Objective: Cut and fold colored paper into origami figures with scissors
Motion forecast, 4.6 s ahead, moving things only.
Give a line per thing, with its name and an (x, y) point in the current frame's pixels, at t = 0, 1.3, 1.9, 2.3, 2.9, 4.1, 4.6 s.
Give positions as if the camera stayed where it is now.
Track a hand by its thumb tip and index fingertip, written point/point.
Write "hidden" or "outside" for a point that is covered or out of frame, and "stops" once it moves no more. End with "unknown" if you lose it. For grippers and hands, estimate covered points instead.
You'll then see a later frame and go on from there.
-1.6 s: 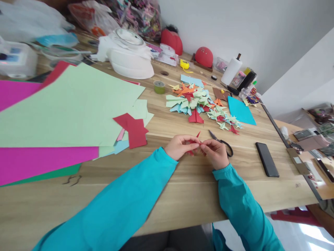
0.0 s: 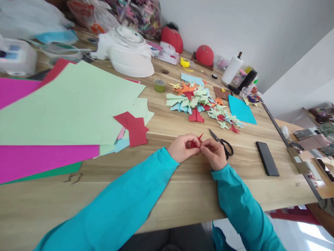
left hand: (204, 152)/(199, 148) (205, 146)/(199, 145) (205, 145)/(200, 143) (202, 146)/(202, 139) (201, 142)/(200, 137) (205, 144)/(202, 141) (205, 144)/(202, 142)
right hand: (200, 147)/(201, 149) (202, 144)/(202, 146) (203, 143)/(201, 145) (202, 145)/(201, 144) (201, 145)/(200, 146) (205, 140)/(205, 143) (201, 144)/(202, 143)

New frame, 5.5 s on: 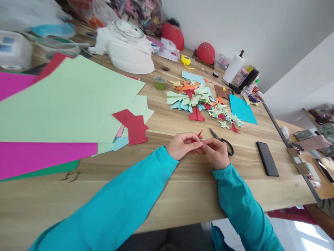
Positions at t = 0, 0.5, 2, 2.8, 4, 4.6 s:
small red origami figure: (199, 140) (199, 139) (191, 142) stops
left hand: (207, 145)/(200, 145) (203, 146)/(203, 144) (196, 148)/(196, 139) (198, 146)/(196, 139) (199, 146)/(195, 143) (199, 145)/(194, 143)
right hand: (200, 145)/(201, 146) (201, 145)/(202, 144) (198, 149)/(196, 151) (199, 148)/(197, 150) (198, 148)/(194, 150) (199, 147)/(195, 148)

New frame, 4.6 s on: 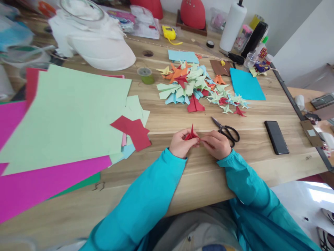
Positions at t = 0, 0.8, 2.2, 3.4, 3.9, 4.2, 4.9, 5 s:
right hand: (202, 141)/(198, 142) (202, 140)/(199, 142) (200, 140)/(202, 141) (200, 140)/(199, 141) (202, 138)/(205, 141) stops

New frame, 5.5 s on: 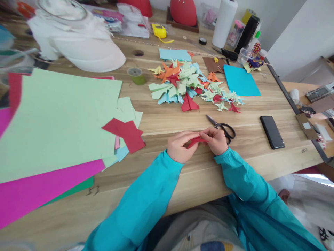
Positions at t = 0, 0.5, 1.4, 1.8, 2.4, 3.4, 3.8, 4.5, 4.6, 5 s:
small red origami figure: (195, 141) (192, 139) (189, 133) (189, 133) (192, 136) (189, 134) (189, 133) (191, 134) (191, 134) (194, 135)
left hand: (198, 140)/(202, 136) (196, 137)/(197, 133) (195, 135)/(194, 131) (197, 136)/(195, 132) (200, 137)/(197, 134) (198, 135)/(194, 133) (197, 135)/(194, 133) (199, 136)/(196, 133) stops

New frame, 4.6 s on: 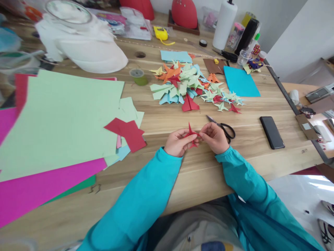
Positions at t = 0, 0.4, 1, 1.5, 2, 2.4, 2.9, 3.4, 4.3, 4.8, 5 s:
right hand: (199, 134)/(202, 132) (200, 132)/(204, 133) (203, 129)/(204, 132) (201, 130)/(201, 136) (203, 129)/(204, 134) (199, 131)/(201, 135) (202, 128)/(203, 134) (198, 134)/(200, 133) stops

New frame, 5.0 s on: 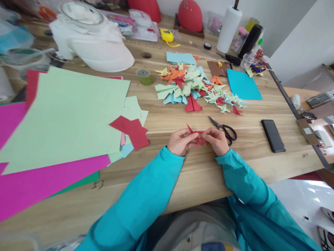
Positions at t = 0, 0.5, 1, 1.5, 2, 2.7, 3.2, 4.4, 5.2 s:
small red origami figure: (195, 134) (192, 131) (193, 133) (198, 133) (199, 134) (200, 134) (201, 133) (205, 140) (198, 131)
left hand: (202, 134)/(199, 132) (199, 132)/(196, 129) (200, 132)/(197, 131) (198, 130)/(198, 130) (200, 136)/(200, 133) (200, 137)/(201, 133) (199, 136)/(199, 133) (204, 141)/(205, 142) (195, 132)/(195, 130)
right hand: (201, 135)/(204, 138) (204, 132)/(207, 137) (198, 139)/(198, 139) (201, 134)/(200, 137) (202, 134)/(200, 137) (202, 135)/(201, 135) (203, 135)/(200, 135) (207, 130)/(207, 132) (210, 125)/(209, 129)

